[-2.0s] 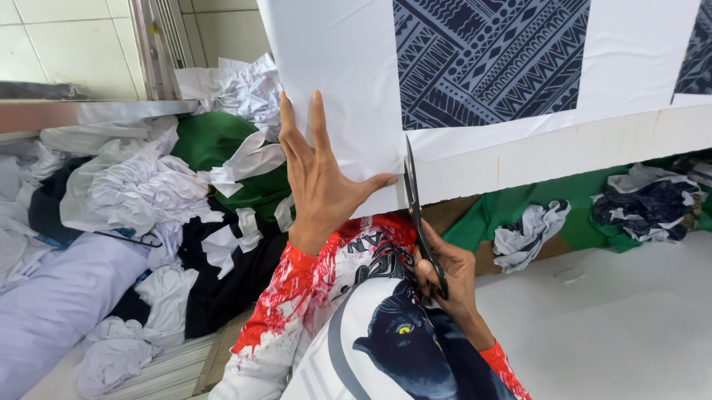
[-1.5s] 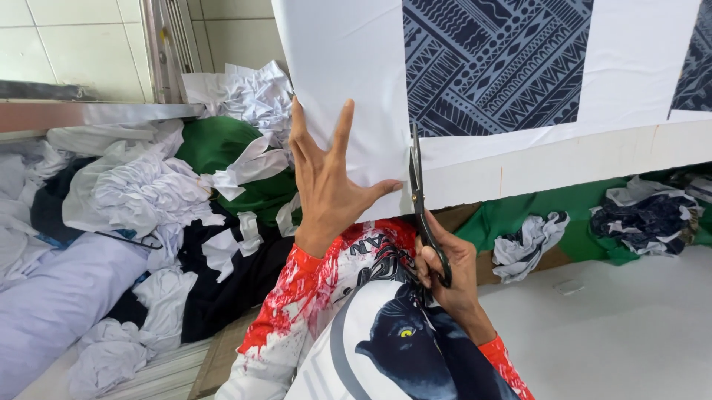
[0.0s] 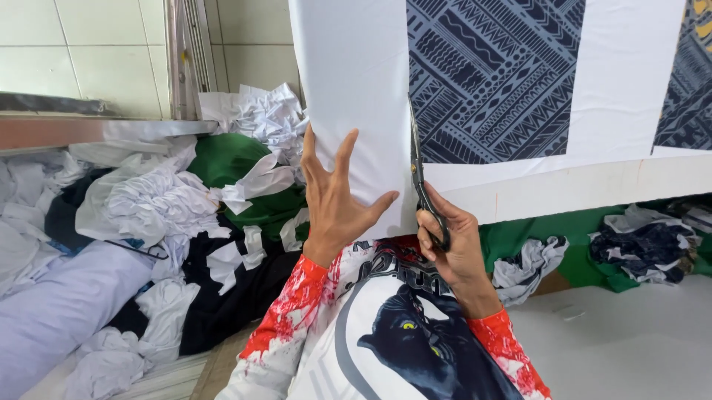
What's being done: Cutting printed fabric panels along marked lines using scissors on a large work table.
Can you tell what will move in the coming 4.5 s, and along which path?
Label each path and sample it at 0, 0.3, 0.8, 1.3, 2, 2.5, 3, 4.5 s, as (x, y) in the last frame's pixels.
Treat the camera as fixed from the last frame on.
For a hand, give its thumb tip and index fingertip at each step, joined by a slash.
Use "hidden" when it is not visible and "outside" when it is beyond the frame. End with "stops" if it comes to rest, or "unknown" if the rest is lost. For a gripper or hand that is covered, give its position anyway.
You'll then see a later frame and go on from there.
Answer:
black-handled scissors: (418, 178) (421, 159) (419, 137) (418, 122) (421, 86) (419, 61) (417, 36) outside
right hand: (423, 216)/(423, 185) (427, 196)/(423, 168) (427, 173)/(424, 148) (425, 157)/(423, 132) (432, 116)/(421, 100) (437, 92)/(420, 83) (426, 70)/(422, 53) outside

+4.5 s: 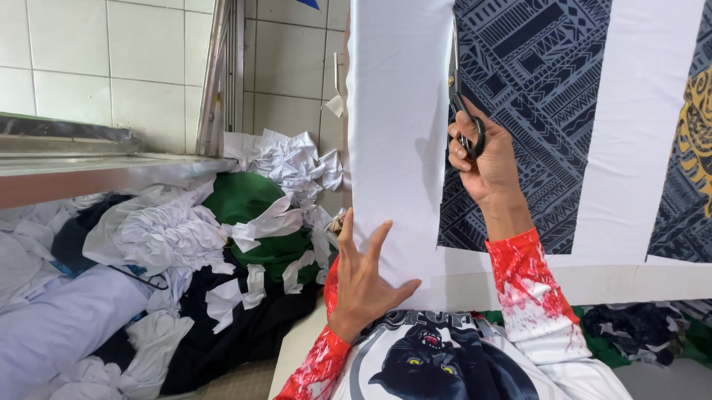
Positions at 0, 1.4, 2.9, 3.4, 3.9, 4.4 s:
black-handled scissors: (455, 89) (462, 22) outside outside (403, 70) (599, 258)
white fabric strip: (399, 139) (399, 139) (399, 139) (399, 139) (367, 130) hidden
left hand: (418, 284)/(391, 224) (415, 280)/(391, 225) (414, 282)/(391, 226) (417, 282)/(390, 227) (322, 242)/(316, 231) (324, 222)/(303, 201)
right hand: (461, 114)/(455, 100) (481, 43)/(462, 43) outside/(498, 10) outside (407, 81)/(399, 56) (584, 290)/(601, 251)

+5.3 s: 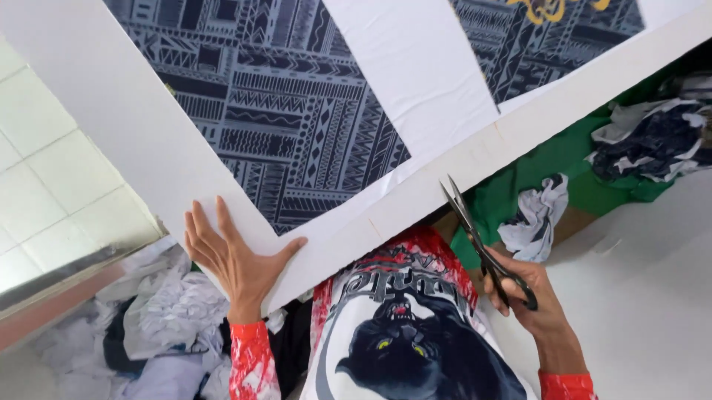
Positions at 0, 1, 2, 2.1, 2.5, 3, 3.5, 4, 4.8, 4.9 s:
black-handled scissors: (478, 244) (449, 206) (450, 208) (447, 207) (445, 200) (437, 191) (423, 170) (415, 151) (398, 119) (394, 114)
left hand: (305, 240)/(218, 197) (306, 232)/(227, 193) (406, 195)/(403, 173) (407, 194)/(405, 174) (406, 194)/(406, 177) (406, 194)/(407, 177) (406, 194)/(407, 177) (406, 193)/(406, 178) (422, 196)/(412, 164) (422, 195)/(411, 165)
right hand: (502, 283)/(478, 249) (466, 247)/(457, 214) (466, 250)/(461, 217) (464, 248)/(459, 215) (457, 244)/(456, 209) (446, 232)/(446, 196) (433, 207)/(432, 176) (427, 190)/(425, 160) (416, 156)/(411, 132) (410, 150)/(406, 126)

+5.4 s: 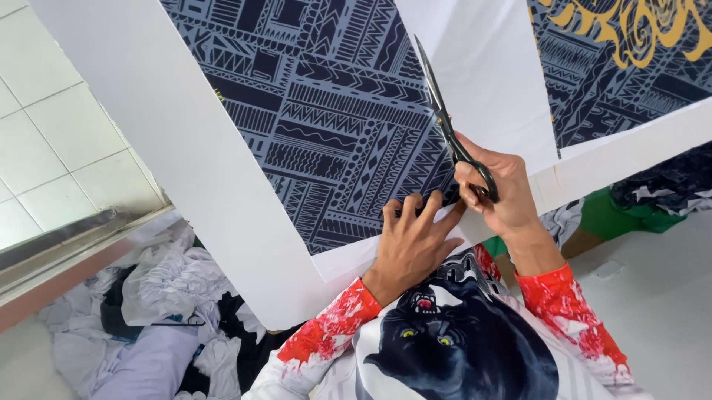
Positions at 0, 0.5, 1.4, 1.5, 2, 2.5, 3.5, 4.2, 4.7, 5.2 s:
black-handled scissors: (446, 126) (439, 107) (436, 97) (434, 92) (428, 71) (415, 41) hidden hidden (435, 39) (439, 60)
left hand: (461, 237)/(460, 210) (460, 241)/(460, 213) (449, 236)/(461, 208) (449, 236)/(461, 208) (449, 237)/(462, 208) (448, 237)/(462, 207) (467, 301)/(478, 292) (366, 218)/(361, 222) (385, 253)/(381, 243) (358, 307)/(362, 302)
right hand: (457, 168)/(453, 139) (456, 149)/(451, 122) (452, 137)/(447, 112) (448, 134)/(445, 108) (438, 111)/(435, 86) (428, 80)/(425, 58) unknown

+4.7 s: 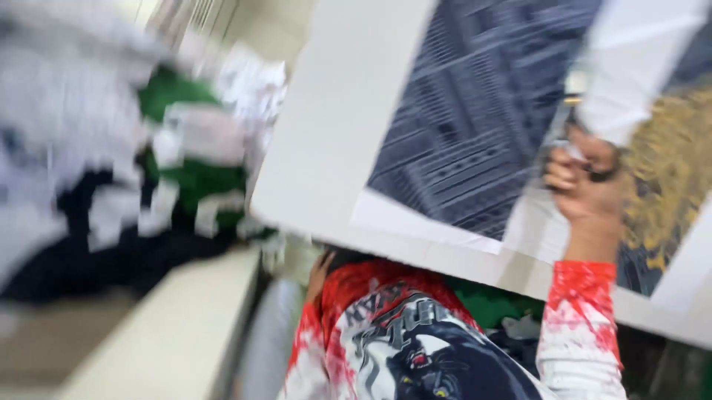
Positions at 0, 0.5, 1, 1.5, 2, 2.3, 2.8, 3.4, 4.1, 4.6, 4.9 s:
black-handled scissors: (573, 114) (586, 124) (593, 106) (593, 85) (593, 74) (605, 56) (612, 34) (634, 2) outside outside outside
left hand: (332, 251)/(332, 241) (297, 273)/(299, 273) (546, 181)/(553, 173) (548, 200)/(553, 182) (550, 198)/(553, 181) (551, 199)/(547, 183) (542, 199)/(557, 179) (543, 197)/(556, 178) (537, 198)/(562, 174) stops
right hand: (591, 146)/(579, 140) (597, 154)/(573, 148) (598, 132)/(573, 137) (595, 113)/(574, 114) (594, 101)/(576, 99) (604, 75)/(588, 72) (612, 53)/(596, 53) (636, 21)/(611, 31) outside outside outside

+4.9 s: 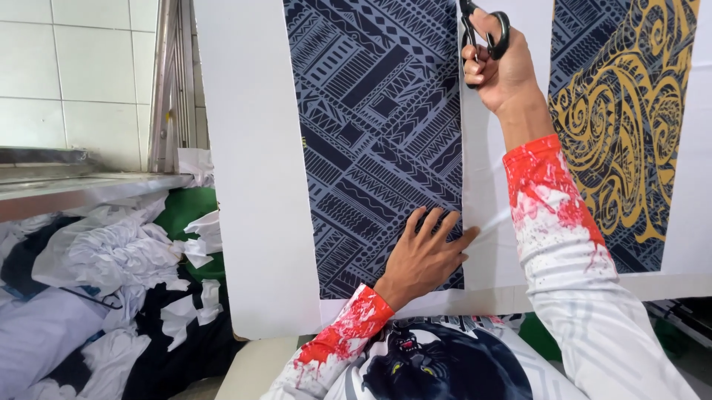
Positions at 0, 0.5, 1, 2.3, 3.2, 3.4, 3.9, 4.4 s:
black-handled scissors: (473, 17) (504, 96) (594, 282) (538, 314) (544, 305) (542, 295) (543, 282) (557, 271)
navy and grey patterned fabric panel: (382, 133) (382, 133) (364, 132) (394, 121) stops
left hand: (464, 254)/(472, 228) (376, 207)/(382, 187) (336, 218)/(330, 211) (526, 279)/(519, 226) (523, 278)/(516, 222) (527, 280)/(517, 221) (526, 281)/(518, 215) (531, 283)/(515, 212)
right hand: (476, 21)/(473, 26) (506, 69)/(513, 83) (581, 313)/(589, 286) (553, 364)/(535, 326) (558, 355)/(545, 319) (546, 337)/(545, 306) (547, 321)/(545, 292) (597, 315)/(552, 278)

